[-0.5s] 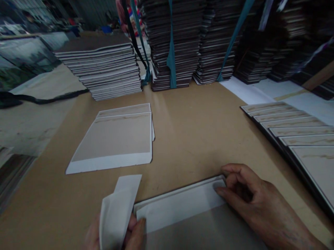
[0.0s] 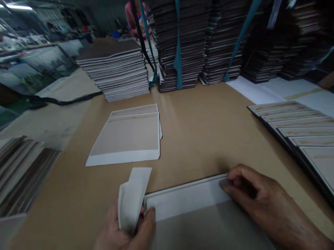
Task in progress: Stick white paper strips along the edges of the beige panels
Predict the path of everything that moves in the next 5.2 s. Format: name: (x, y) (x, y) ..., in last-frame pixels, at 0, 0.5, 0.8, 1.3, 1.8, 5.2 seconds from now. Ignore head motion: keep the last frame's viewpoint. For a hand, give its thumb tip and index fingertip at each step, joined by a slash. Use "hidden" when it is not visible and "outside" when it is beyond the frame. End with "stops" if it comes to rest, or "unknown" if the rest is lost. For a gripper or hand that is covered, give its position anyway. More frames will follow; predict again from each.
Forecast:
beige panel with white edging: (196, 222) (200, 249) (200, 249) (200, 249) (200, 249) (88, 39)
bunch of white paper strips: hidden (145, 226) outside outside outside hidden
right hand: (228, 182)/(229, 185) (237, 206)/(224, 195) (230, 230)/(199, 224) (206, 235)/(161, 220) (184, 243)/(154, 223) (110, 48)/(105, 43)

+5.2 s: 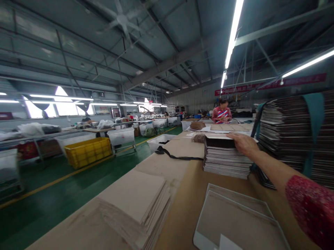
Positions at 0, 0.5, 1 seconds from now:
beige panel with white edging: (222, 135) (222, 141) (223, 142)
right hand: (230, 140)/(228, 137) (230, 145)/(228, 141) (233, 151)/(228, 143)

